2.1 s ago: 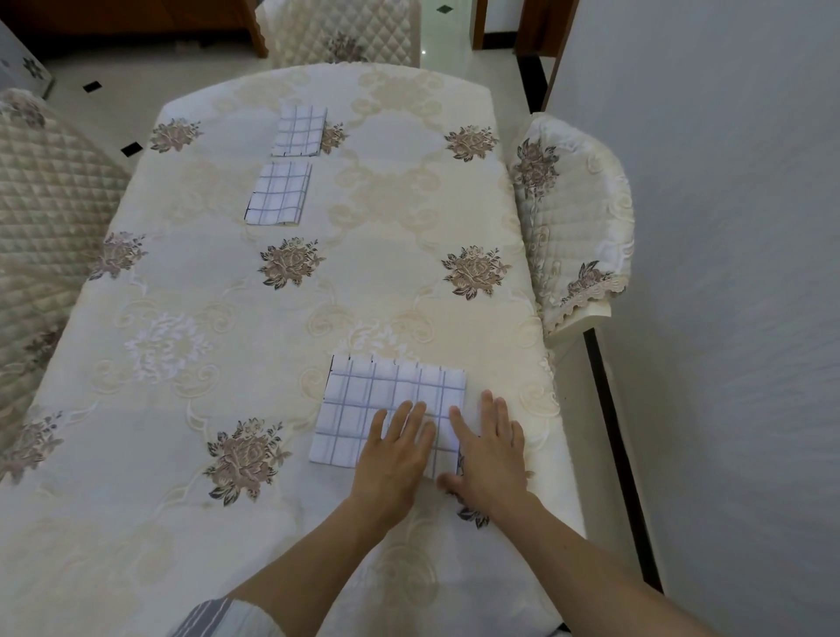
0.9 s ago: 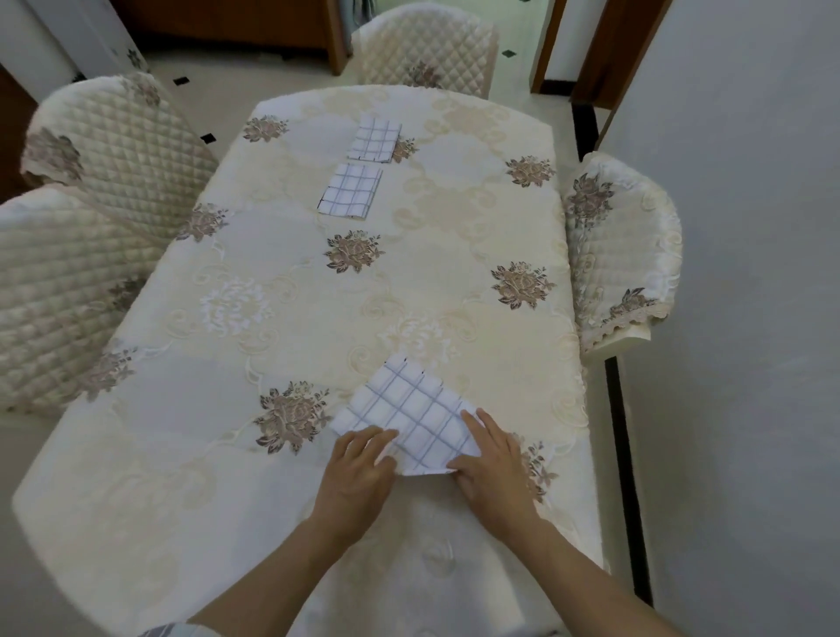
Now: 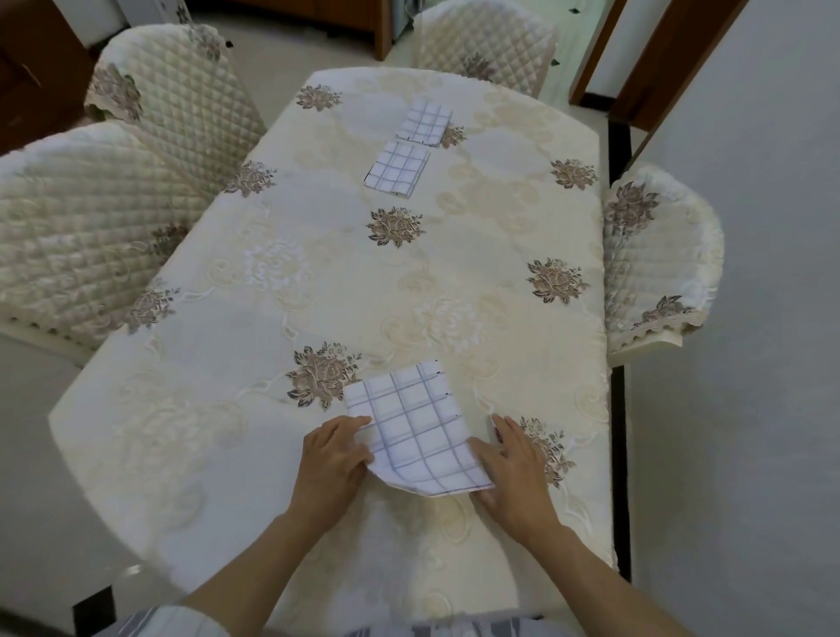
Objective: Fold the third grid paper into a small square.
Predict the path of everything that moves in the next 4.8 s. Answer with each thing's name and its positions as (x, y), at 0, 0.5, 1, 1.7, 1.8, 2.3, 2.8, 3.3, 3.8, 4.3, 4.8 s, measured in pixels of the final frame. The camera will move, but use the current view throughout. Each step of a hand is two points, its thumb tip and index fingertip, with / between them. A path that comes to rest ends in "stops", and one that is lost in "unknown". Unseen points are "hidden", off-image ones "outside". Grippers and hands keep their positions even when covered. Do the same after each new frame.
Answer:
white grid paper: (415, 428) (402, 431) (395, 416) (392, 409) (393, 408) (392, 408) (383, 409) (390, 409) stops
left hand: (363, 465)/(366, 467) (354, 459)/(355, 462) (347, 460)/(349, 456) (346, 443)/(345, 459) (346, 441)/(345, 459) (347, 443)/(335, 431) (350, 432)/(339, 382) (357, 445)/(332, 379) (355, 457)/(349, 405) (359, 445)/(359, 389) (369, 434)/(335, 397)
right hand: (471, 486)/(472, 445) (461, 464)/(449, 434) (452, 451)/(444, 433) (439, 415)/(449, 428) (438, 414)/(448, 426) (435, 413)/(447, 394) (366, 435)/(366, 374) (418, 427)/(422, 366) (431, 422)/(422, 366) (416, 448)/(419, 378) (418, 449)/(418, 378)

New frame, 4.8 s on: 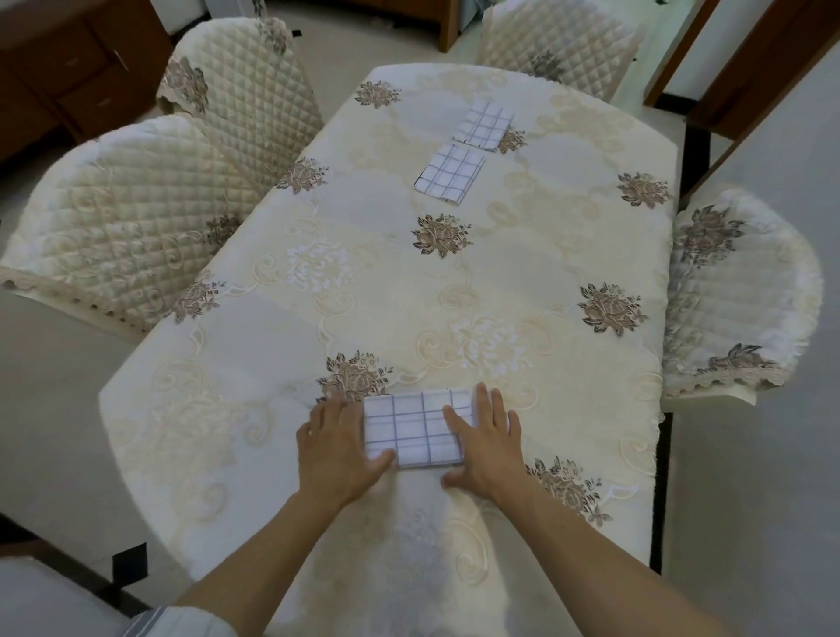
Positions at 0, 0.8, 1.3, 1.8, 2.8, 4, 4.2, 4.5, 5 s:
left hand: (392, 457)/(362, 411) (371, 472)/(371, 424) (358, 484)/(361, 468) (363, 494)/(362, 473) (362, 476)/(361, 449) (365, 469)/(365, 442) (371, 458)/(374, 459) (365, 454)/(365, 466) (372, 429)/(370, 434)
right hand: (441, 477)/(449, 401) (444, 452)/(449, 404) (444, 452)/(448, 403) (444, 452)/(449, 402) (445, 453)/(451, 402) (444, 453)/(451, 403) (444, 453)/(451, 403) (436, 457)/(451, 403) (456, 446)/(451, 446)

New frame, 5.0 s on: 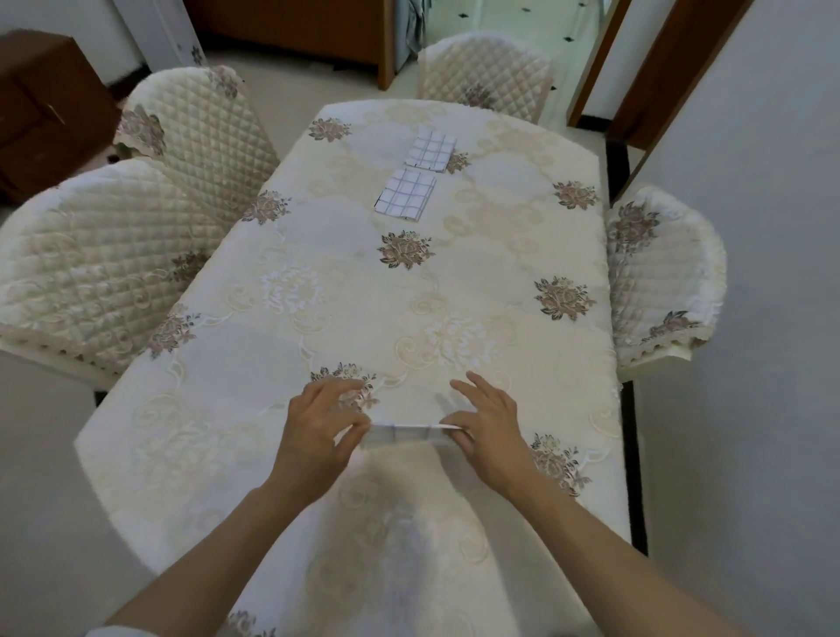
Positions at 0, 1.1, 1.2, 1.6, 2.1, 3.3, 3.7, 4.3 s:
white grid paper: (412, 432) (294, 438) (257, 421) (122, 361) (126, 257) (105, 112) (175, 102) (254, 119)
left hand: (367, 422)/(366, 428) (199, 411)/(202, 418) (162, 393)/(169, 398) (44, 321)/(30, 325) (72, 226)/(61, 223) (95, 72)/(89, 73) (186, 59)/(174, 57) (287, 92)/(278, 89)
right hand: (445, 430)/(441, 432) (364, 404)/(356, 407) (332, 389)/(325, 390) (211, 348)/(209, 343) (196, 262)/(194, 267) (130, 121)/(128, 120) (194, 121)/(189, 113) (246, 143)/(249, 141)

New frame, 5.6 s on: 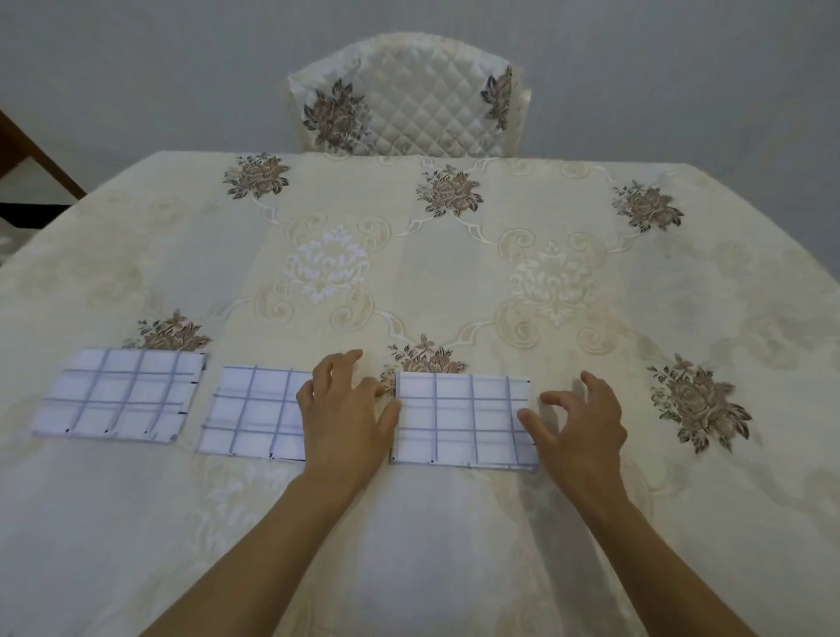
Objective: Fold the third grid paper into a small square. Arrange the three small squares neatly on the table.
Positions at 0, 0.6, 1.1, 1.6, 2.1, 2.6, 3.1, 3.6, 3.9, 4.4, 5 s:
white grid paper: (465, 420) (465, 418) (466, 418) (451, 401) stops
white grid paper: (265, 412) (265, 412) (265, 412) (265, 412) (265, 412) (265, 412) (265, 412) (283, 408) (299, 399) (303, 393) (303, 392)
left hand: (392, 405)/(378, 403) (404, 434)/(392, 427) (393, 408)/(392, 426) (383, 390)/(379, 402) (368, 452)/(362, 434) (225, 472)/(197, 428) (207, 461)/(190, 449) (213, 444)/(208, 437) (235, 439)/(225, 429) (238, 432)/(227, 423) (168, 498)/(144, 480)
right hand: (524, 410)/(543, 399) (507, 435)/(530, 413) (484, 454)/(524, 401) (469, 449)/(507, 387) (471, 457)/(491, 406) (375, 498)/(412, 443) (320, 483)/(350, 446) (330, 454)/(354, 430) (342, 442)/(362, 421) (347, 436)/(364, 419) (344, 581)/(380, 536)

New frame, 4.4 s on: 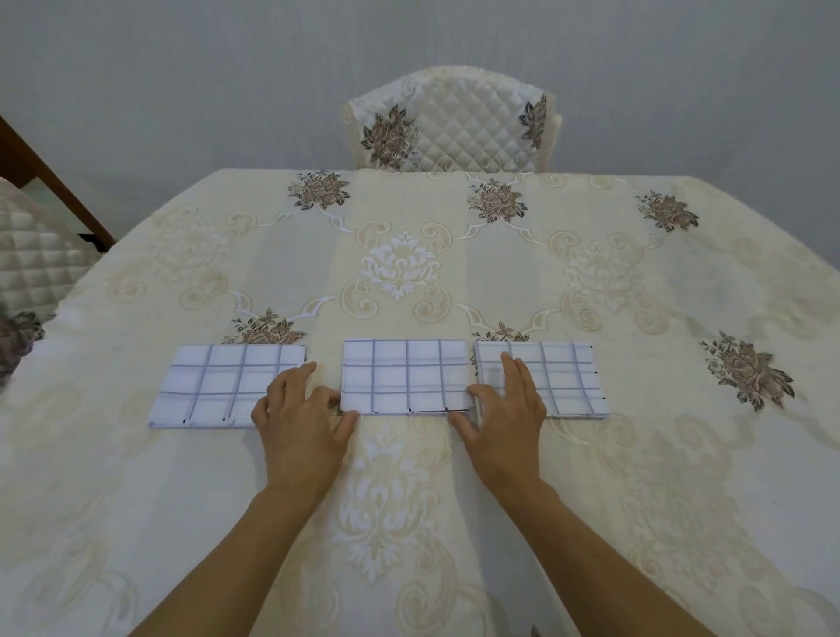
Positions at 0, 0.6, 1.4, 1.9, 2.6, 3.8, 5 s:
white grid paper: (228, 385) (228, 385) (228, 385) (228, 385) (228, 385) (228, 385) (256, 372)
left hand: (348, 415)/(338, 408) (321, 466)/(297, 450) outside unknown
right hand: (452, 413)/(466, 397) (518, 516)/(544, 473) outside unknown

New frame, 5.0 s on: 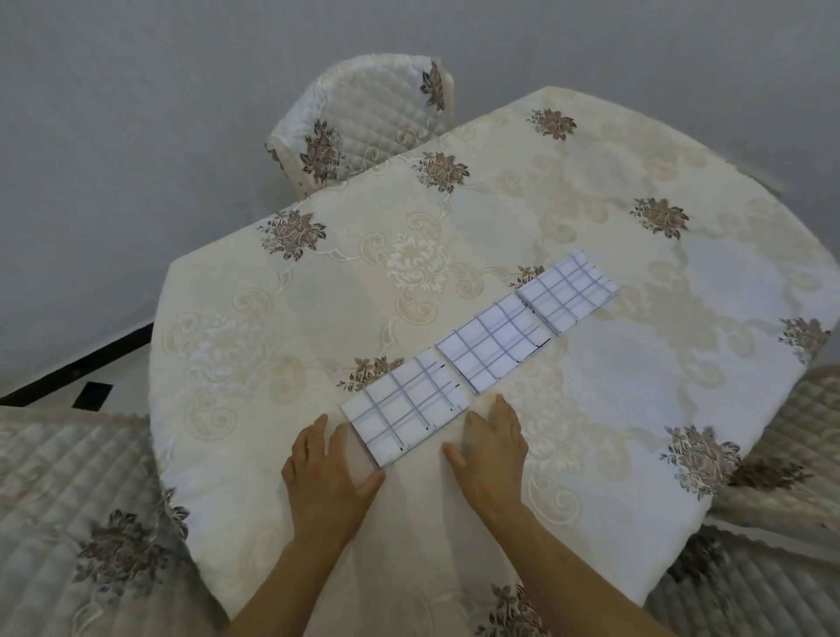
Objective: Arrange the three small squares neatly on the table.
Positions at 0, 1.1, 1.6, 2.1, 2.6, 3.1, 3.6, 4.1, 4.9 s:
white grid paper: (407, 407) (404, 409) (406, 415) (396, 427) stops
left hand: (384, 473)/(344, 430) (356, 412)/(339, 402) (382, 376)/(367, 369) (440, 331)/(443, 325) (443, 336)/(455, 324) (446, 334)/(458, 324) (448, 336)/(459, 324) (455, 320)/(459, 309) (524, 300)/(519, 287)
right hand: (447, 442)/(467, 417) (445, 433)/(469, 401) (477, 415)/(502, 392) (477, 399)/(504, 387) (473, 405)/(496, 387) (478, 408)/(498, 386) (474, 414)/(493, 386) (514, 386)/(537, 371) (542, 343)/(577, 332)

